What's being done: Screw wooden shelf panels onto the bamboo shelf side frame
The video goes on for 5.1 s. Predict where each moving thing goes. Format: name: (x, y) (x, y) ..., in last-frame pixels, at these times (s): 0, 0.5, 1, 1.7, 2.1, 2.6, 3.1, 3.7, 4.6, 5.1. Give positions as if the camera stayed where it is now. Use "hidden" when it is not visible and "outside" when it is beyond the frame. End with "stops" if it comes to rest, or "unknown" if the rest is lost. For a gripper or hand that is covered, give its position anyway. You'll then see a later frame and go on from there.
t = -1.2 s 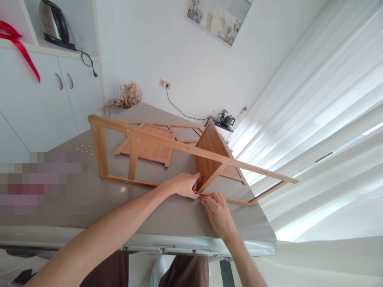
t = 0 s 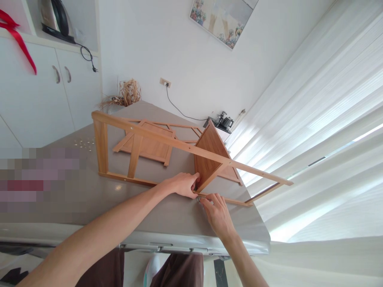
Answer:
small dark screwdriver: (200, 203) (203, 205) (208, 207) (202, 201) (201, 202) (202, 202) (208, 207) stops

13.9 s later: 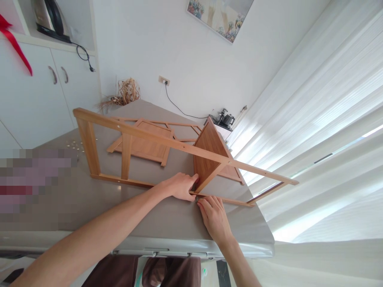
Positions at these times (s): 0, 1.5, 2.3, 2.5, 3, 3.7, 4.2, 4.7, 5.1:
small dark screwdriver: (199, 203) (204, 207) (198, 204) (200, 205) (206, 208) (207, 210) (202, 206) (199, 203) (202, 205)

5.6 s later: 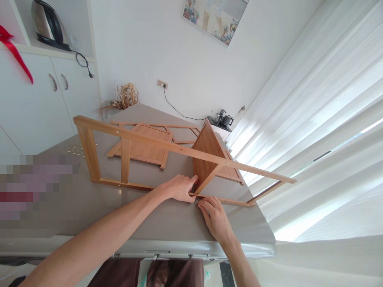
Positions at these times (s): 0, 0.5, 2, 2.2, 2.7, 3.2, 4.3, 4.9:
small dark screwdriver: (199, 204) (200, 202) (207, 210) (202, 205) (201, 205) (199, 201) (207, 210) (204, 209)

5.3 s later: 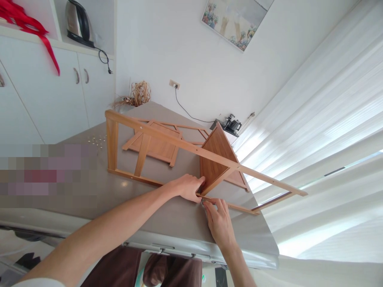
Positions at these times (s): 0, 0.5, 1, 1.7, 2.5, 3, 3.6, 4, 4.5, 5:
small dark screwdriver: (205, 206) (211, 211) (207, 205) (207, 207) (212, 210) (213, 212) (210, 210) (205, 204) (212, 210) (213, 212)

